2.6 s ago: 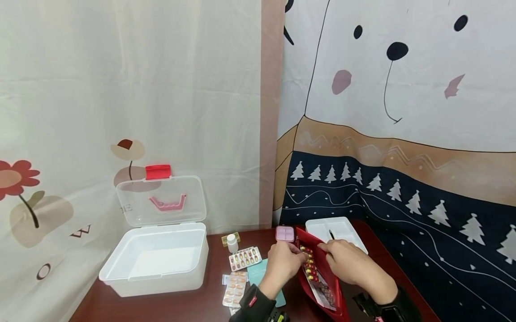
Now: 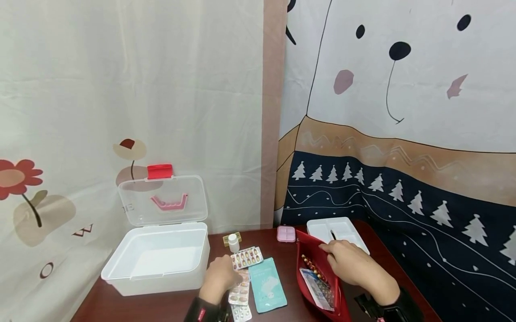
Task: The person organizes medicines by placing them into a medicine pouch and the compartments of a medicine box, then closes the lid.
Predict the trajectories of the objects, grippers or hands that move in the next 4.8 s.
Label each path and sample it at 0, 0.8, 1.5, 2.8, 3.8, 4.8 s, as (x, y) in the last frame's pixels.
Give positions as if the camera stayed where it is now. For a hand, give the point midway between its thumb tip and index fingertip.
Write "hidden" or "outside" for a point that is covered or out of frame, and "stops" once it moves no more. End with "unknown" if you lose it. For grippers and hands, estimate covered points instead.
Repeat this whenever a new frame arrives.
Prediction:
orange pill blister pack: (240, 288) (244, 276) (284, 262) (315, 274) hidden hidden
small white sachet: (229, 279) (229, 279) (229, 279) (229, 279) (242, 278) (242, 275)
left hand: (237, 278) (237, 267) (276, 253) (316, 274) (241, 273) (236, 279)

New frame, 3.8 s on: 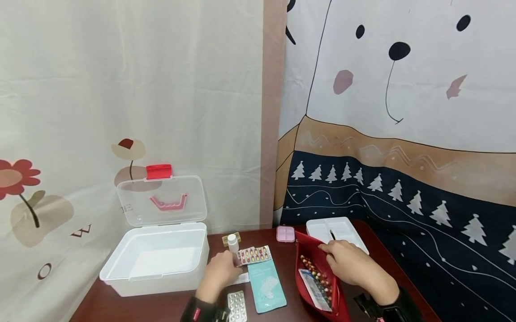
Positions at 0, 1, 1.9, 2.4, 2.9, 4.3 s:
small white sachet: (242, 278) (241, 276) (252, 258) (285, 256) (306, 264) hidden
left hand: (240, 273) (236, 280) (252, 258) (284, 256) (305, 267) (255, 261)

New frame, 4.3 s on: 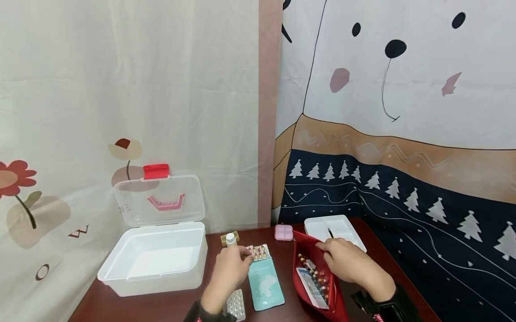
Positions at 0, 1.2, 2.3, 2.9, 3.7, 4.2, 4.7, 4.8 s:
silver blister pack of white tablets: (236, 305) (233, 304) (239, 276) (277, 266) (318, 287) hidden hidden hidden
left hand: (253, 260) (229, 300) (235, 264) (272, 255) (320, 275) (307, 265) (271, 250) (266, 249)

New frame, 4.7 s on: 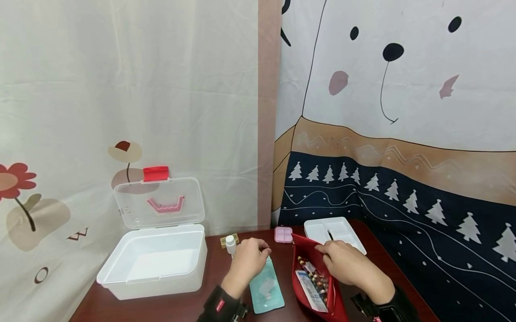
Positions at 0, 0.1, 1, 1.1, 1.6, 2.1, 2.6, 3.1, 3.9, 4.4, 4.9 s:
red and yellow capsule blister pack: (255, 256) (255, 256) (259, 254) (259, 254) (258, 255) (260, 248) (260, 249) (255, 246) (260, 246) (269, 252) (291, 266)
left hand: (271, 253) (265, 251) (254, 257) (254, 256) (254, 255) (257, 250) (258, 252) (252, 248) (257, 247) (265, 252) (288, 266)

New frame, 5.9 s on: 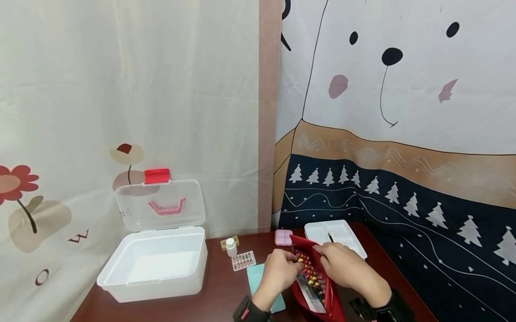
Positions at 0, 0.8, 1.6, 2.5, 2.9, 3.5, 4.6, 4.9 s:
small red-orange capsule blister pack: (244, 260) (244, 260) (249, 259) (249, 260) (249, 260) (247, 253) (273, 259) (295, 271)
left hand: (303, 265) (302, 267) (245, 259) (244, 265) (245, 264) (244, 256) (268, 258) (289, 269)

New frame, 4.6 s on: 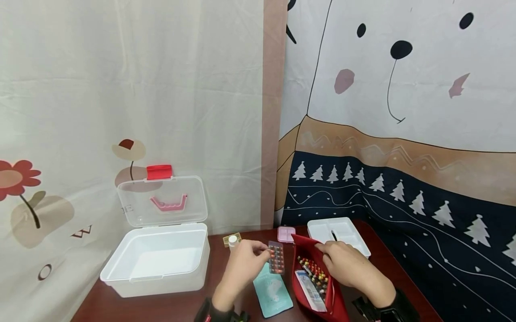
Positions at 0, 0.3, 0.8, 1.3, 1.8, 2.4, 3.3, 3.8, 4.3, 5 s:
small red-orange capsule blister pack: (276, 258) (298, 269) (316, 288) (319, 289) hidden hidden hidden hidden hidden hidden
teal flat packet: (272, 290) (272, 290) (272, 290) (272, 290) (272, 290) (272, 290) (272, 288) (274, 290) (273, 288) (265, 276)
left hand: (271, 256) (292, 267) (315, 283) (326, 290) (306, 274) (258, 264) (255, 277) (256, 271) (260, 265) (257, 252)

